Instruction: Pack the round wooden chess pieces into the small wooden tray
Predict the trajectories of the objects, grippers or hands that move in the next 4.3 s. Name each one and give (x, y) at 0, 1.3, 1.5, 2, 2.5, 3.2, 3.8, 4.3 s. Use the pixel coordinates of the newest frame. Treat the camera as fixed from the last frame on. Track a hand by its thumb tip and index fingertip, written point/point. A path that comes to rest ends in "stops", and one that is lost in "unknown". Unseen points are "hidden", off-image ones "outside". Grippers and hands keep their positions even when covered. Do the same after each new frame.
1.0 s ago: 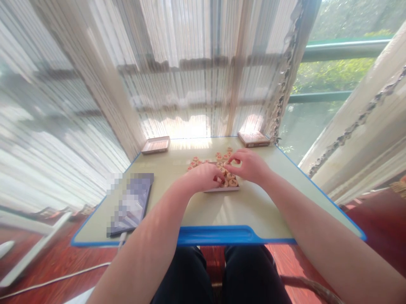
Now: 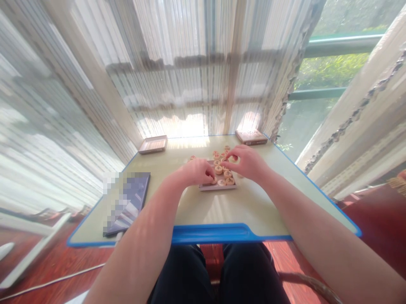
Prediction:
left hand: (211, 181)/(213, 183) (217, 176)/(219, 177) (215, 173)/(215, 174) (212, 176)/(214, 176) (211, 175)/(214, 176) (212, 175)/(215, 178) (211, 167)/(217, 166) (201, 158)/(208, 156)
right hand: (222, 163)/(227, 162) (221, 168)/(225, 167) (224, 168)/(227, 166) (221, 175)/(221, 173) (219, 175)/(219, 176) (220, 175)/(222, 177) (231, 152)/(227, 148) (225, 152)/(225, 148)

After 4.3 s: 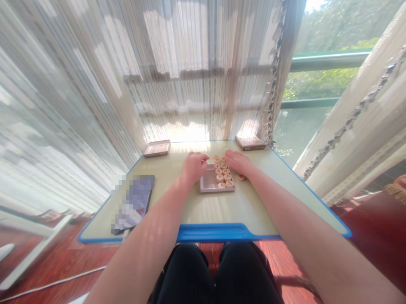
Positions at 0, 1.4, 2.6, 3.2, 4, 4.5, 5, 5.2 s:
left hand: (203, 162)/(210, 160) (195, 163)/(201, 160) (200, 163)/(204, 163) stops
right hand: (226, 157)/(226, 153) (235, 162)/(236, 160) (223, 171)/(224, 167) (222, 188)/(222, 182) (223, 176)/(222, 175) (225, 184)/(223, 185) (225, 182)/(220, 185) (223, 171)/(219, 172)

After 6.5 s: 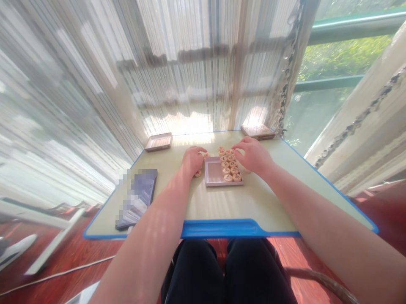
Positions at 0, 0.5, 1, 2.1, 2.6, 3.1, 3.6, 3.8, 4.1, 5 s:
left hand: (198, 156)/(207, 154) (214, 158)/(219, 161) (217, 165)/(221, 169) (214, 161)/(222, 160) (204, 154)/(204, 150) (193, 141)/(198, 141) (209, 145)/(210, 160) (212, 148)/(212, 163) (213, 148)/(209, 164) (213, 160)/(213, 168)
right hand: (236, 152)/(232, 151) (242, 152)/(237, 152) (240, 148)/(236, 150) (232, 159)/(226, 162) (242, 150)/(238, 144) (237, 154)/(233, 150) (237, 152)/(234, 154) (244, 156)/(243, 156) (245, 167)/(248, 165) (258, 170)/(251, 159)

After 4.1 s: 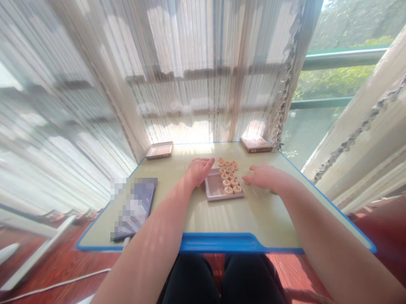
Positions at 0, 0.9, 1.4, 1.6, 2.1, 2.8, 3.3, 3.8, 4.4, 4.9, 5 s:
small wooden tray: (223, 184) (226, 188) (227, 188) (228, 190) stops
round wooden chess piece with red character: hidden hidden hidden hidden hidden hidden hidden hidden (204, 162) (216, 161) (218, 161)
left hand: (213, 159)/(209, 173) (213, 169)/(212, 177) (210, 172)/(214, 175) (211, 173)/(216, 175) (202, 163)/(205, 165) (192, 165)/(193, 162) (198, 166)/(198, 168) (202, 162)/(201, 160) (205, 163)/(207, 158) (218, 162)/(216, 156) (220, 162)/(218, 157)
right hand: (244, 178)/(247, 176) (257, 181)/(249, 170) (243, 180)/(235, 171) (240, 174)/(235, 168) (232, 165)/(224, 161) (235, 162)/(231, 160) (236, 162)/(232, 158) (240, 161)/(235, 158) (239, 160)/(234, 158) (224, 168)/(217, 162) (224, 167)/(218, 161)

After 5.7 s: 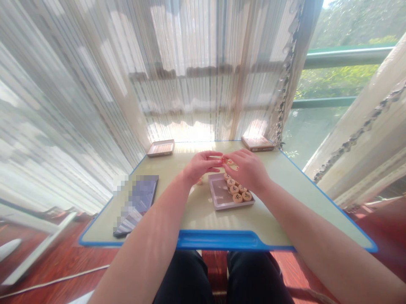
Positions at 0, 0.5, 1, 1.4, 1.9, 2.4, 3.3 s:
round wooden chess piece with red character: (224, 159) (225, 159) (225, 164) (224, 174) (221, 179) stops
left hand: (224, 162)/(223, 155) (213, 164)/(212, 168) (212, 176)/(213, 180) (216, 173)/(216, 179) (212, 175)/(214, 180) (199, 158)/(202, 162) (209, 162)/(209, 161)
right hand: (225, 163)/(222, 160) (226, 164)/(222, 159) (227, 168)/(225, 167) (224, 176)/(224, 174) (220, 181)/(222, 181) (220, 180)/(219, 182) (227, 160)/(221, 161)

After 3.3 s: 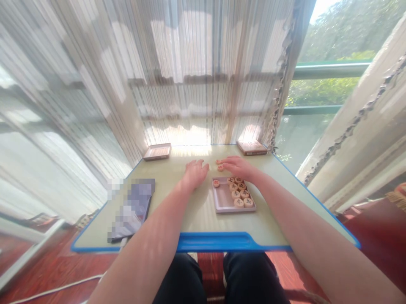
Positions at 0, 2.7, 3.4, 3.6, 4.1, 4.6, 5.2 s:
round wooden chess piece with red character: hidden hidden hidden (202, 163) (217, 164) (223, 190) (222, 194)
left hand: (206, 166)/(205, 165) (198, 168)/(200, 164) (199, 168)/(202, 163) (202, 164)/(205, 158) (219, 168)/(219, 161) (211, 164)/(213, 160) (213, 167)/(214, 164)
right hand: (223, 164)/(217, 165) (216, 184)/(215, 182) (216, 184)/(213, 178) (217, 179)/(214, 172) (218, 172)/(216, 166) (223, 195)/(224, 191) (221, 197)/(225, 193)

